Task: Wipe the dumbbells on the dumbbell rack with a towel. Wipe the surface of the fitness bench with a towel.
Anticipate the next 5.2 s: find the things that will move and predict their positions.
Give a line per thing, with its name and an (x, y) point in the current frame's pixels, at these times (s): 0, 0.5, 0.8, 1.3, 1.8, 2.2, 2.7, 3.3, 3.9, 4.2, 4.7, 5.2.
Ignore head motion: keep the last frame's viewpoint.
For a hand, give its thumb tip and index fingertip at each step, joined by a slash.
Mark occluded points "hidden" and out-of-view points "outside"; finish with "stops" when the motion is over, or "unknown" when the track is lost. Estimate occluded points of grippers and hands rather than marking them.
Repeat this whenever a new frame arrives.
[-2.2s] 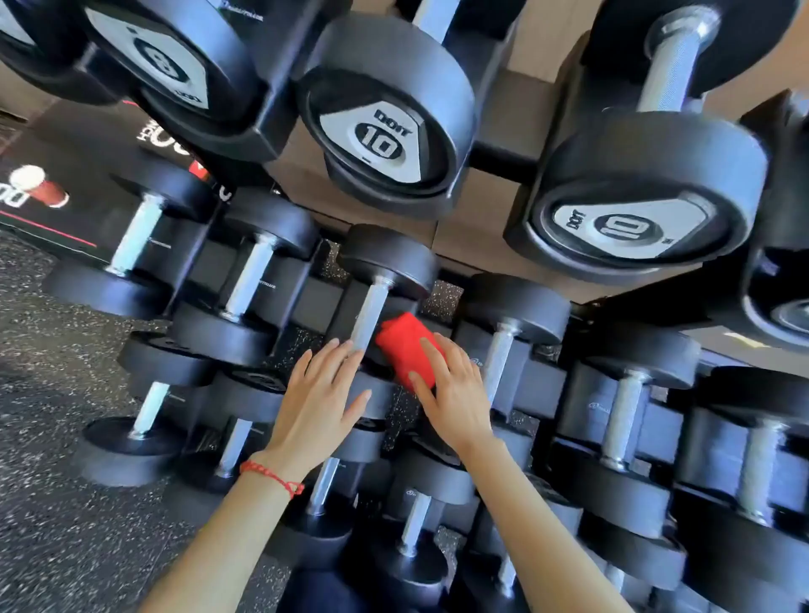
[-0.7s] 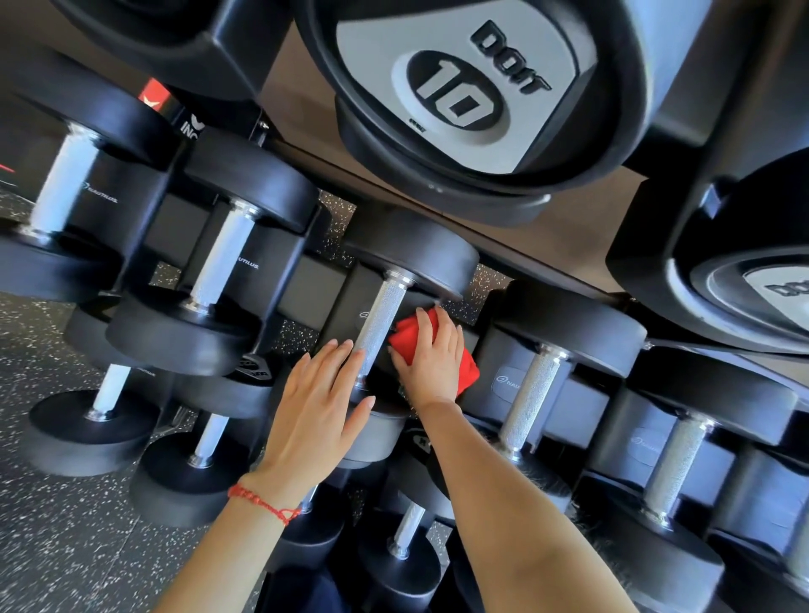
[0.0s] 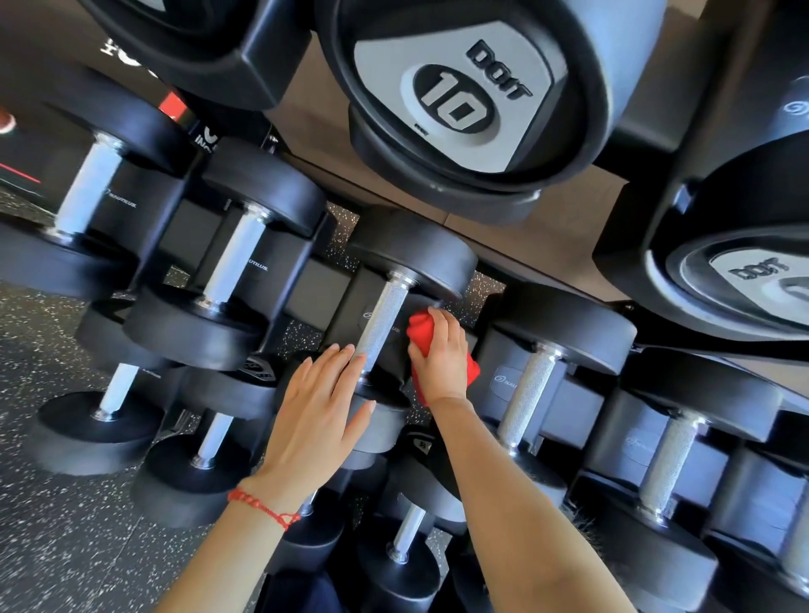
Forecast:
red towel: (437, 354) (438, 382) (447, 426) (428, 521) outside outside outside outside outside outside outside outside
left hand: (373, 383)/(358, 353) (369, 396)/(349, 360) (383, 438)/(355, 394) (353, 521)/(339, 455) outside/(323, 538) outside outside outside outside outside outside outside
right hand: (412, 345)/(429, 313) (420, 376)/(446, 332) (430, 414)/(462, 366) (415, 496)/(457, 456) outside/(450, 607) outside outside outside outside outside outside outside

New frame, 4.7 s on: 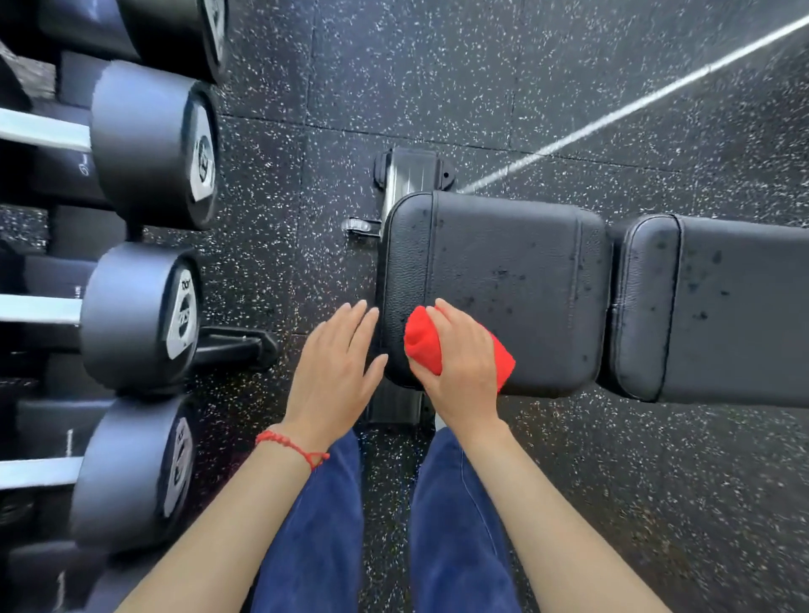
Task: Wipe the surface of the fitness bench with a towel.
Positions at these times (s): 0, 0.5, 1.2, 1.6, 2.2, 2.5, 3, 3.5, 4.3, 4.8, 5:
red towel: (453, 350) (453, 337) (482, 271) (489, 313) (538, 294) (550, 335) (584, 259) (578, 344) (588, 325) (665, 366) (685, 364)
left hand: (380, 351)/(367, 314) (390, 341)/(383, 301) (403, 313)/(395, 275) (422, 299)/(412, 261) (461, 289)/(453, 248) (478, 294)/(469, 254) (481, 298)/(474, 255) (509, 304)/(499, 261) (510, 304)/(500, 261) (561, 342)/(548, 298) (591, 331)/(579, 288)
right hand: (413, 344)/(434, 304) (413, 308)/(440, 293) (443, 253)/(486, 225) (454, 291)/(497, 269) (509, 277)/(547, 263) (527, 309)/(561, 302) (563, 232)/(597, 221) (549, 323)/(596, 313) (560, 316)/(604, 290) (654, 345)/(701, 325) (665, 347)/(710, 328)

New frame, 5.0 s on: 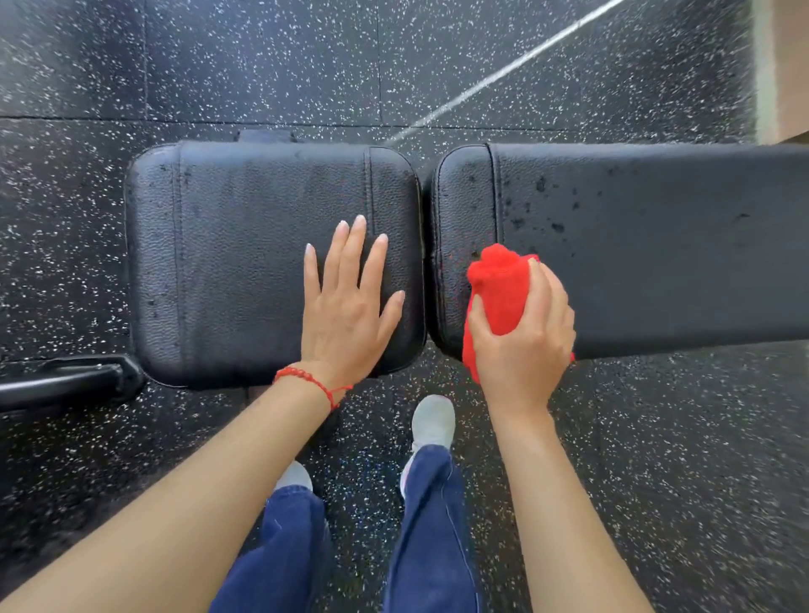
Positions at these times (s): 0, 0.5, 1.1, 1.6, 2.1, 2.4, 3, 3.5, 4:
red towel: (508, 310) (500, 206) (530, 313) (558, 184) (580, 310) (597, 266) (644, 266) (673, 224) (715, 287)
left hand: (395, 286)/(377, 236) (405, 274)/(389, 226) (404, 274)/(387, 227) (484, 263)/(470, 216) (489, 261)/(475, 214) (533, 253)/(519, 204) (543, 247)/(524, 196) (582, 259)/(565, 211) (621, 246)/(598, 198)
right hand: (481, 292)/(529, 262) (466, 193)/(504, 156) (498, 297)/(538, 271) (530, 161)/(570, 134) (552, 292)/(593, 271) (571, 238)/(605, 221) (618, 249)/(649, 227) (647, 199)/(681, 178) (689, 271)/(721, 248)

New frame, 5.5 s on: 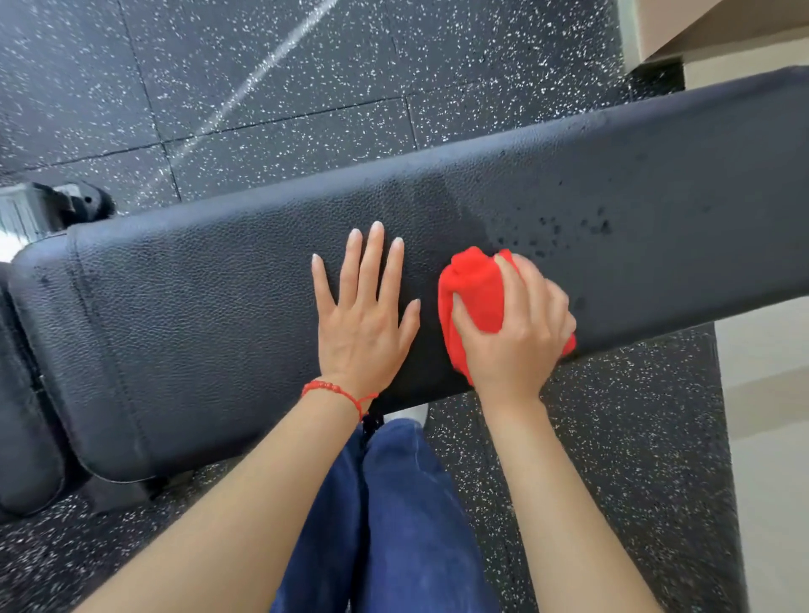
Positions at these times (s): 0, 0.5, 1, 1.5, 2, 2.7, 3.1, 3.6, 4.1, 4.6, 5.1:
red towel: (493, 313) (512, 235) (579, 307) (594, 209) (657, 291) (687, 246) (706, 267) (724, 141) (783, 277) (799, 114) outside
left hand: (408, 293)/(388, 239) (408, 292)/(387, 237) (509, 265)/(488, 213) (509, 265)/(490, 213) (567, 253)/(555, 200) (570, 254)/(552, 203) (639, 232)/(636, 177) (633, 228)/(627, 176) (723, 188)/(707, 134) (714, 189)/(696, 138) (795, 177)/(771, 122)
right hand: (460, 285)/(498, 256) (480, 212)/(515, 175) (543, 285)/(576, 250) (561, 187)/(597, 149) (623, 269)/(659, 239) (661, 224)/(692, 193) (676, 239)/(714, 214) (701, 114)/(735, 83) (747, 260)/(787, 231) (783, 84)/(808, 59) outside

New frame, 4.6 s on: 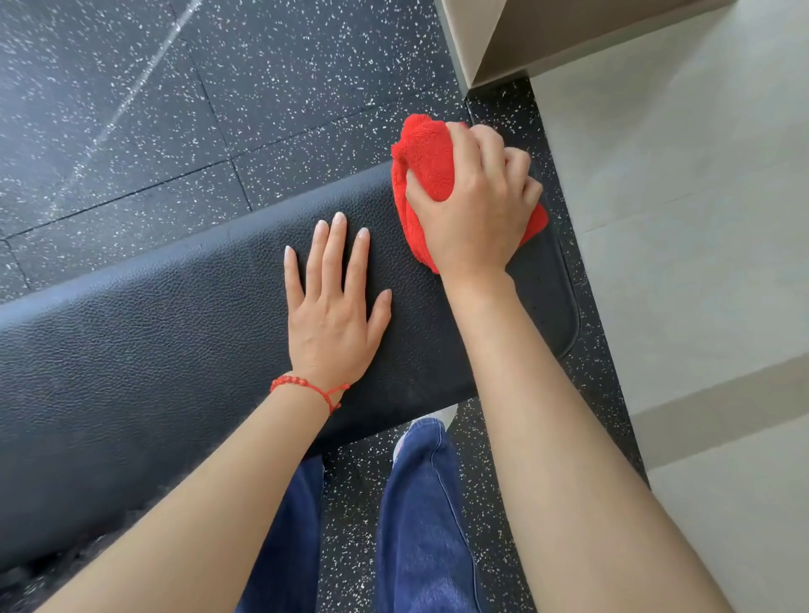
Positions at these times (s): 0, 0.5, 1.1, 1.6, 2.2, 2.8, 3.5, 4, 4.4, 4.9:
red towel: (453, 193) (531, 337) (562, 215) (583, 280) (564, 370) (422, 436) (407, 431) (263, 489) (188, 519) (119, 550)
left hand: (382, 282)/(355, 229) (451, 266)/(418, 207) (477, 275)/(452, 216) (473, 275)/(450, 217) (474, 284)/(461, 223) (348, 392)/(361, 338) (341, 391)/(357, 345) (192, 456)/(211, 406) (128, 477)/(151, 428) (65, 509)/(78, 461)
right hand: (409, 171)/(449, 134) (504, 320)/(533, 284) (547, 183)/(561, 177) (570, 254)/(578, 246) (576, 345)/(599, 343) (442, 423)/(456, 411) (422, 421)/(451, 414) (273, 478)/(312, 462) (193, 508)/(244, 487) (115, 544)/(178, 508)

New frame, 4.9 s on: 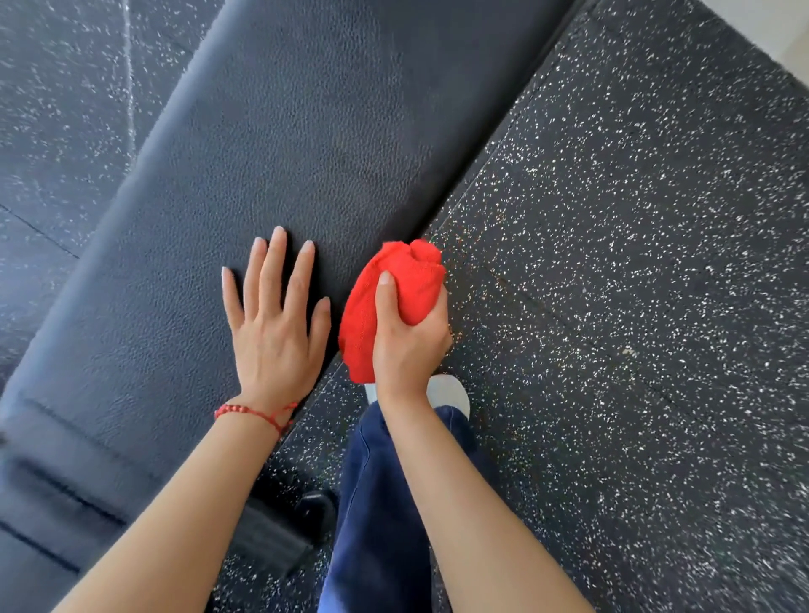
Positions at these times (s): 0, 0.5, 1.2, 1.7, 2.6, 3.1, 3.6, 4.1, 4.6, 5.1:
red towel: (392, 307) (366, 337) (281, 455) (242, 531) outside outside outside outside outside outside
left hand: (321, 292)/(303, 241) (280, 339)/(267, 291) (177, 479)/(160, 436) (139, 561)/(117, 520) outside outside outside outside outside outside
right hand: (388, 273)/(414, 263) (359, 309)/(394, 294) (264, 437)/(307, 412) (230, 510)/(256, 493) (158, 609)/(197, 575) outside outside outside outside outside

